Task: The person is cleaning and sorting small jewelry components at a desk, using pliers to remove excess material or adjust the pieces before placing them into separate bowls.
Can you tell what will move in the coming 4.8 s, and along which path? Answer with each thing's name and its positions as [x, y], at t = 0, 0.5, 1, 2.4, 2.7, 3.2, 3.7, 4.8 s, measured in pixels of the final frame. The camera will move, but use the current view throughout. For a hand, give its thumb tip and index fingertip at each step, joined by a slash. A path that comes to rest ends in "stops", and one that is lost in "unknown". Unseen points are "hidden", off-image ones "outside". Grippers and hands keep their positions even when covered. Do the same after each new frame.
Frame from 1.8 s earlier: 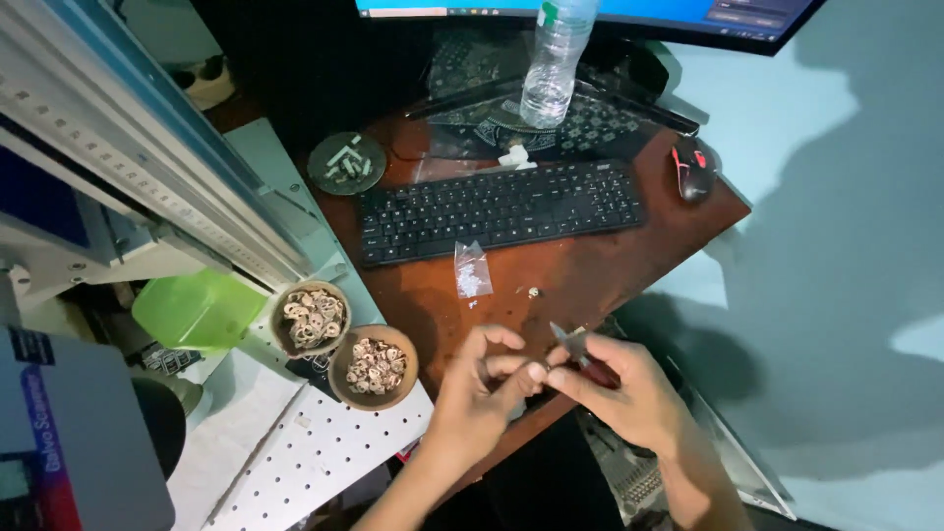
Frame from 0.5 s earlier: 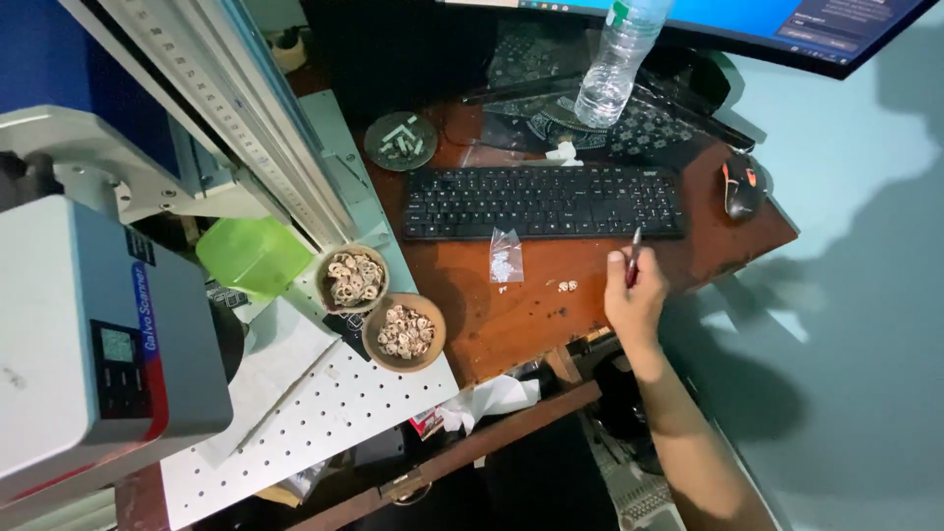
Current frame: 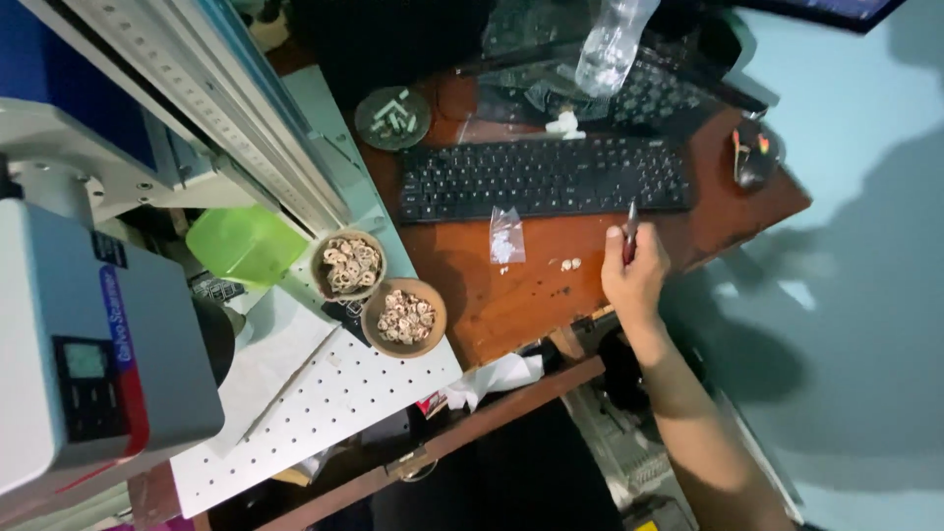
red-handled pliers: [630, 237] [636, 233] [636, 234] [525, 268] [522, 257] [514, 259] [550, 253] [577, 277]
small rose-gold jewelry piece: hidden hidden hidden hidden [489, 239] [479, 225] [494, 258] [525, 290]
right hand: [616, 226]/[627, 246] [620, 224]/[626, 239] [622, 225]/[629, 241] [524, 275]/[524, 271] [515, 265]/[518, 261] [514, 264]/[516, 254] [529, 261]/[533, 270] [540, 278]/[538, 299]

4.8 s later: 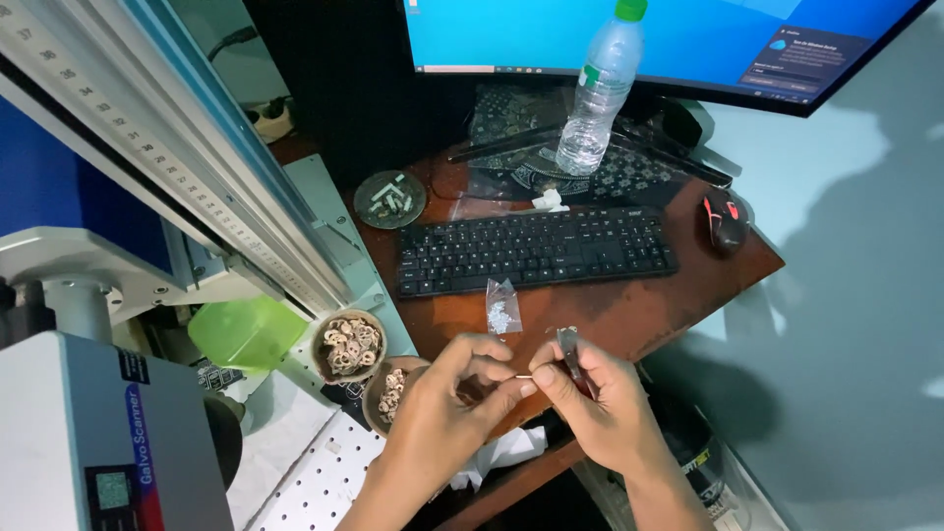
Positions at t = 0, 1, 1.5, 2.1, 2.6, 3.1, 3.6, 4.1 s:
red-handled pliers: [574, 363] [587, 358] [593, 361] [615, 435] [620, 446] [654, 494] [657, 490] [602, 437]
small rose-gold jewelry piece: [525, 378] [539, 374] [544, 378] [544, 403] [557, 416] [583, 447] [580, 445] [548, 419]
left hand: [527, 391]/[507, 358] [539, 394]/[536, 372] [540, 393]/[546, 371] [534, 405]/[538, 428] [548, 430]/[557, 424] [571, 460]/[578, 428] [568, 456]/[577, 431] [535, 423]/[538, 429]
right hand: [538, 365]/[538, 385] [555, 364]/[546, 384] [561, 371]/[550, 391] [574, 418]/[573, 420] [572, 420]/[573, 428] [596, 445]/[592, 452] [589, 442]/[592, 448] [562, 423]/[570, 447]

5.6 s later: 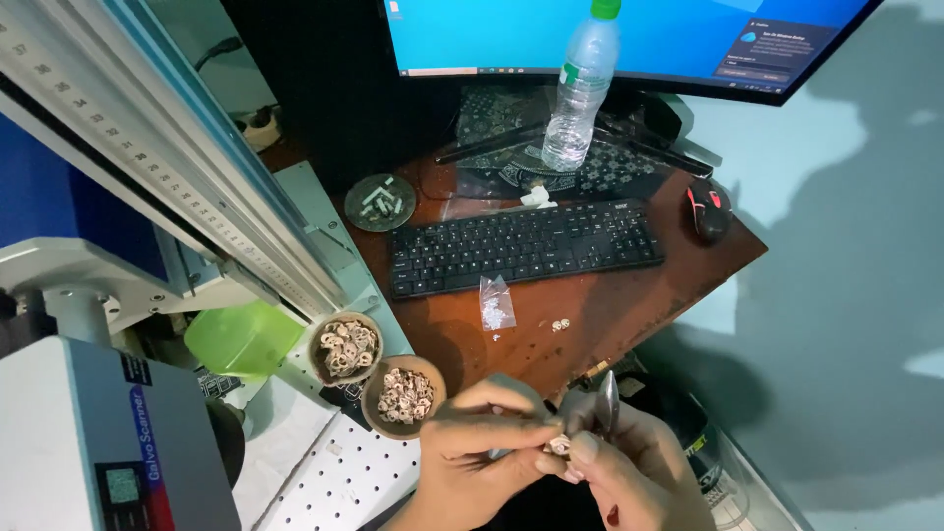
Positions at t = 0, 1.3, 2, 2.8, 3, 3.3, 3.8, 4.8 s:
red-handled pliers: [608, 414] [580, 395] [597, 399] [594, 389] [605, 352] [618, 375] [646, 446] [651, 453]
small rose-gold jewelry piece: [559, 444] [544, 436] [557, 442] [555, 426] [537, 412] [533, 418] [556, 464] [563, 470]
left hand: [555, 454]/[554, 423] [548, 451]/[543, 408] [550, 453]/[552, 420] [543, 424]/[552, 412] [526, 408]/[536, 397] [522, 416]/[536, 407] [549, 472]/[563, 449] [552, 460]/[568, 452]
right hand: [573, 430]/[569, 447] [551, 420]/[553, 435] [564, 424]/[573, 447] [573, 410]/[565, 426] [613, 338]/[563, 348] [607, 384]/[587, 413] [641, 454]/[682, 458] [652, 466]/[684, 468]

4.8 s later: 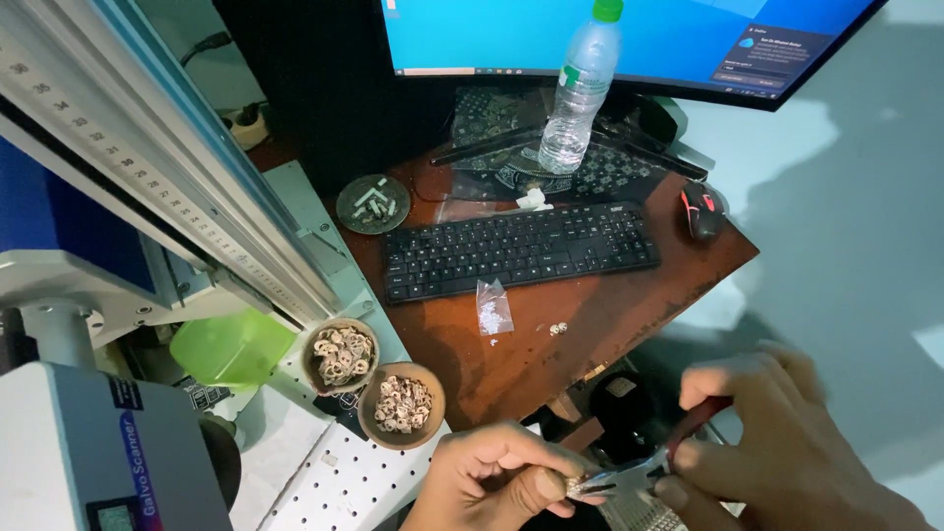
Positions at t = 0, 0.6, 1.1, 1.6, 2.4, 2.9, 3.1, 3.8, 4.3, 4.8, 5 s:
red-handled pliers: [658, 463] [657, 468] [659, 471] [656, 476] [658, 476] [653, 465] [652, 454] [632, 452] [619, 460] stops
small rose-gold jewelry piece: [574, 485] [574, 485] [576, 483] [573, 479] [575, 490] [572, 483] [559, 456] [552, 445] [544, 452] [539, 465] [534, 451]
left hand: [563, 475]/[577, 465] [566, 475]/[580, 468] [569, 484]/[578, 466] [567, 470]/[576, 457] [567, 480]/[574, 475] [575, 482]/[576, 465] [549, 456]/[548, 446] [541, 449]/[534, 447] [537, 458]/[520, 458] [535, 467]/[520, 464] [526, 448]/[510, 458]
right hand: [659, 476]/[691, 477] [656, 478]/[691, 477] [659, 477]/[715, 490] [661, 465]/[706, 491] [672, 465]/[715, 489] [665, 473]/[704, 477] [660, 466]/[691, 473] [642, 461]/[660, 478] [637, 468]/[655, 477] [631, 474]/[652, 489] [633, 472]/[648, 482]

